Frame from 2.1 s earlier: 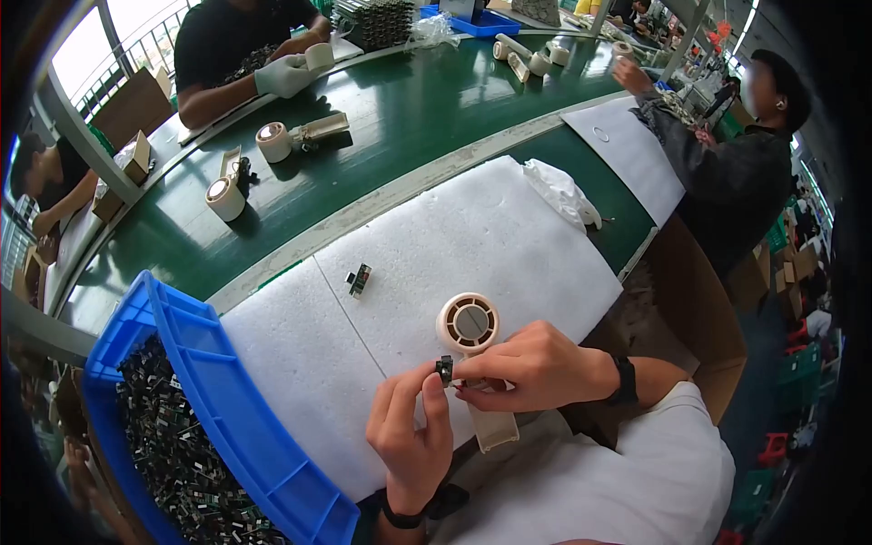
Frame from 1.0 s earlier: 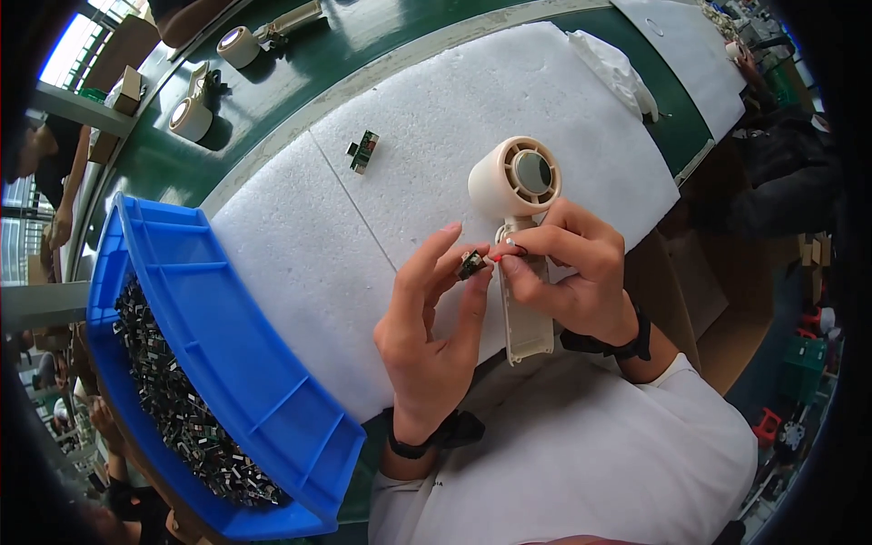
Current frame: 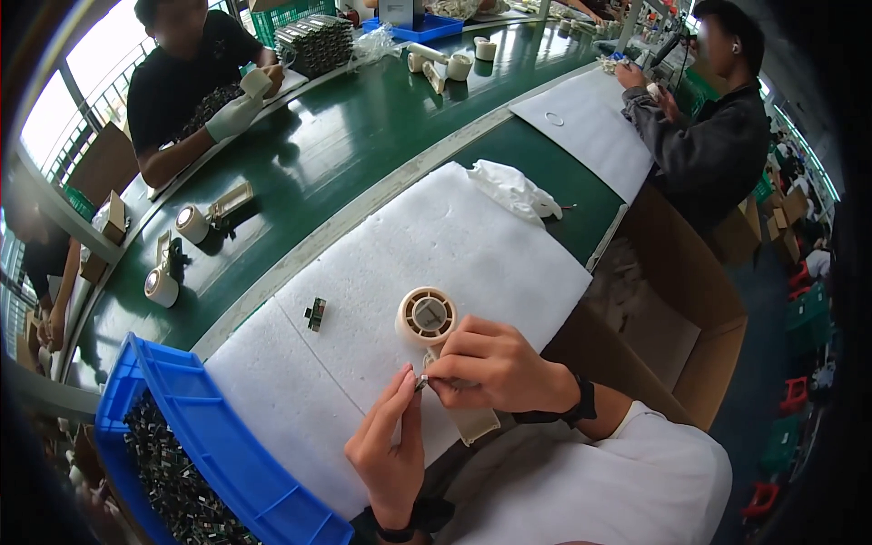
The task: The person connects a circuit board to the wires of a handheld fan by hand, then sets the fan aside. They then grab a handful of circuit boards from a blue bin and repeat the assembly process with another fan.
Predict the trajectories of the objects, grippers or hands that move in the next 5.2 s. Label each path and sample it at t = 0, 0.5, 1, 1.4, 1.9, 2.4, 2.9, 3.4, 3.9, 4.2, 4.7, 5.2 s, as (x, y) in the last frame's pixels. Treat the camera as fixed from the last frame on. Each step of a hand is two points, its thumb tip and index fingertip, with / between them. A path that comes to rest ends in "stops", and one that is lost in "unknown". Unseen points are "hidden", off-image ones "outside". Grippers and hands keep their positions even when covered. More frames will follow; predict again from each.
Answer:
cream handheld fan: (441, 354) (438, 352) (427, 360) (414, 374) (417, 373) (423, 374) (425, 373) (420, 405) (443, 435) (439, 437) (430, 429) (404, 442)
small green circuit board: (421, 381) (414, 374) (397, 381) (384, 396) (385, 397) (394, 400) (398, 399) (363, 475) outside outside outside (262, 428)
left hand: (408, 398)/(410, 375) (408, 395)/(404, 371) (392, 397)/(382, 374) (385, 414)/(372, 391) (387, 413)/(373, 392) (396, 414)/(388, 392) (398, 414)/(390, 391) (392, 459)/(380, 441) (412, 511)/(401, 507) (422, 508)/(413, 502) (427, 512)/(398, 499) (390, 496)/(365, 482)
right hand: (437, 383)/(431, 377) (428, 382)/(428, 374) (415, 383)/(411, 373) (412, 406)/(405, 389) (418, 419)/(408, 414) (419, 398)/(412, 391) (425, 397)/(413, 391) (421, 438)/(416, 432) (452, 462)/(451, 457) (453, 464)/(453, 462) (442, 466)/(443, 463) (412, 449)/(390, 431)

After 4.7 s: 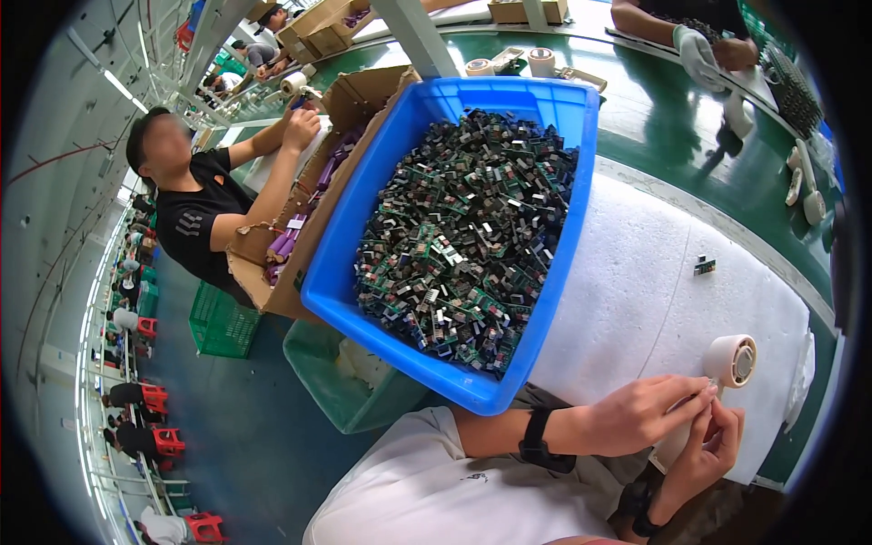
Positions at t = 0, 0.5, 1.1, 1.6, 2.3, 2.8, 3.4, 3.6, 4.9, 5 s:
cream handheld fan: (718, 383) (701, 369) (759, 194) (742, 161) (691, 138) stops
small green circuit board: (711, 390) (740, 274) (740, 179) (680, 122) stops
small green circuit board: (704, 266) (704, 266) (704, 266) (704, 266) (693, 307) (694, 349) (686, 364) (688, 364) (669, 397) (665, 357)
cream handheld fan: hidden hidden hidden hidden (767, 115) (747, 123) (745, 168) (752, 203) (753, 308) (750, 309)
left hand: (678, 418)/(708, 389) (671, 384)/(699, 359) (680, 378)/(696, 355) (703, 380)/(713, 366) (703, 339)/(718, 316) (683, 347)/(703, 329) (681, 349)/(697, 335) (688, 346)/(702, 333) (687, 373)/(708, 355) (684, 352)/(699, 330)
right hand: (704, 407)/(705, 406) (713, 379)/(727, 356) (759, 186)/(762, 158) (748, 148)/(757, 129) (717, 290)/(714, 272) (741, 150)/(743, 141) (759, 197)/(755, 206) (776, 249)/(768, 258) (701, 350)/(709, 337) (700, 347)/(708, 335)

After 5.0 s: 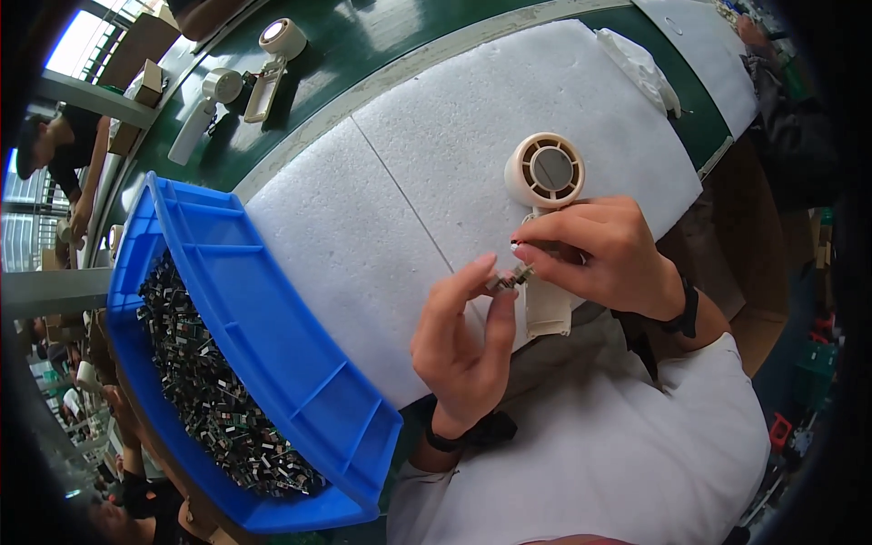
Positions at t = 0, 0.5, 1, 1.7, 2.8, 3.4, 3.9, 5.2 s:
small green circuit board: (510, 279) (481, 269) (540, 276) (508, 265) (526, 255) (539, 250) (523, 236) (537, 250)
cream handheld fan: (546, 221) (551, 228) (579, 221) (573, 226) (588, 213) (582, 219) (562, 224) (561, 231)
left hand: (513, 303)/(500, 272) (498, 289)/(471, 260) (546, 282)/(532, 250) (537, 268)/(506, 246) (535, 271)/(522, 235) (531, 265)/(540, 237) (519, 254)/(523, 226) (529, 267)/(535, 238)
right hand: (531, 260)/(525, 242) (542, 263)/(527, 246) (549, 268)/(546, 249) (551, 264)/(538, 250) (567, 247)/(562, 234) (564, 254)/(559, 241) (556, 252)/(548, 235) (563, 251)/(563, 237)

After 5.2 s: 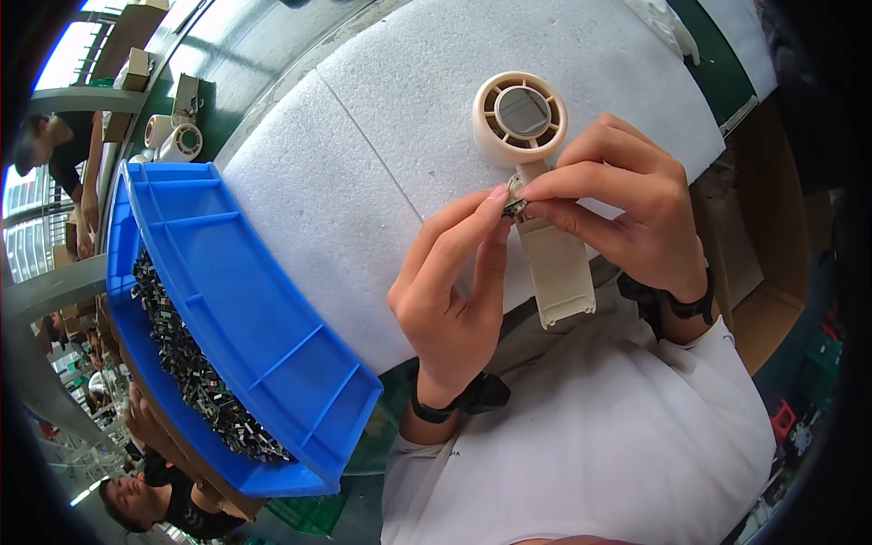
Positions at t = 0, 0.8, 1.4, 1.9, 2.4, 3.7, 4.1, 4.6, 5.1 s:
small green circuit board: (515, 207) (514, 206) (314, 223) (209, 60) stops
cream handheld fan: (537, 184) (510, 166) (299, 181) (214, 39) stops
left hand: (498, 229)/(499, 193) (485, 235)/(486, 198) (391, 329)/(350, 310) (411, 368)/(389, 362) (437, 336)/(427, 323) unknown
right hand: (542, 210)/(538, 193) (529, 236)/(528, 199) (429, 284)/(372, 211) (320, 91)/(313, 51) (330, 71)/(330, 42) (389, 69)/(381, 28) (398, 51)/(389, 11) (400, 46)/(389, 7) (414, 43)/(398, 2)

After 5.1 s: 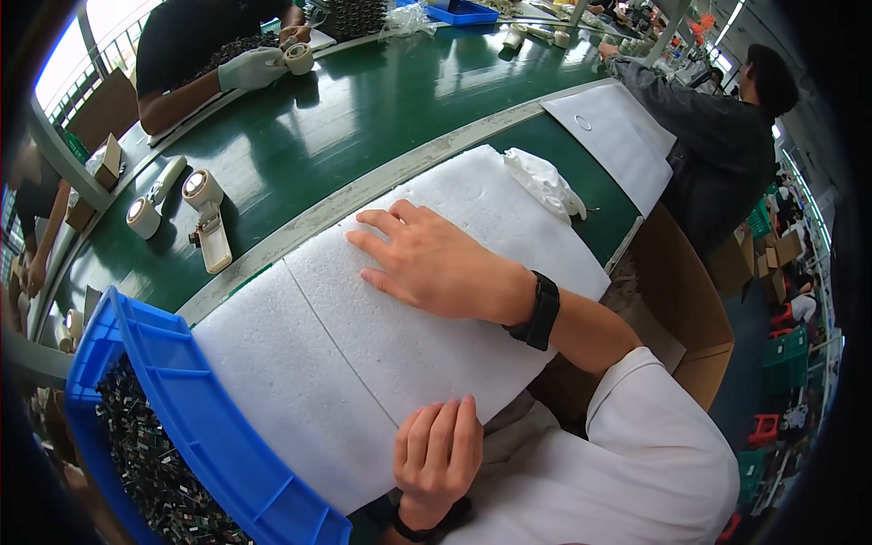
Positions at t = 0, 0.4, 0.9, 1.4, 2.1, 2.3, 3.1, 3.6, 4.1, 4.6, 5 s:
left hand: (460, 414)/(467, 402) (465, 414)/(470, 403) (468, 415)/(473, 406) (451, 315)/(437, 309) (318, 168)/(307, 167) (353, 144)/(353, 144) (426, 138)/(404, 148) (393, 160)/(386, 168) (397, 182)/(395, 186) (407, 195)/(406, 199) (408, 198)/(407, 209)
right hand: (367, 274)/(354, 234) (372, 278)/(358, 236) (374, 284)/(361, 244) (396, 307)/(375, 275) (406, 313)/(390, 284) (420, 335)/(396, 302) (406, 319)/(383, 280) (406, 221)/(397, 202) (412, 201)/(418, 199) (400, 134)/(420, 140) (392, 161)/(409, 169)

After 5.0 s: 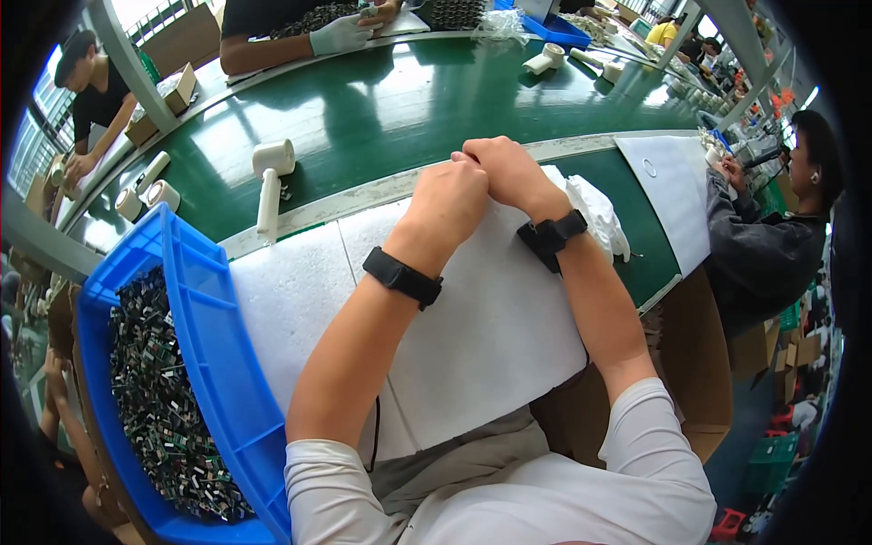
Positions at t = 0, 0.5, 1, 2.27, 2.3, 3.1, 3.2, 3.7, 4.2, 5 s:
left hand: (466, 193)/(462, 202) (474, 188)/(468, 197) (477, 187)/(471, 198) (483, 185)/(472, 195) (481, 186)/(472, 196) (480, 187)/(472, 196) (480, 187)/(471, 196) (464, 196)/(465, 202) (448, 205)/(449, 212) (451, 219)/(456, 203)
right hand: (459, 156)/(473, 167) (467, 155)/(478, 169) (471, 155)/(482, 170) (471, 155)/(483, 167) (471, 155)/(483, 167) (471, 154)/(480, 170) (471, 155)/(481, 171) (455, 162)/(464, 172) (434, 116)/(445, 113) (414, 81)/(409, 70)

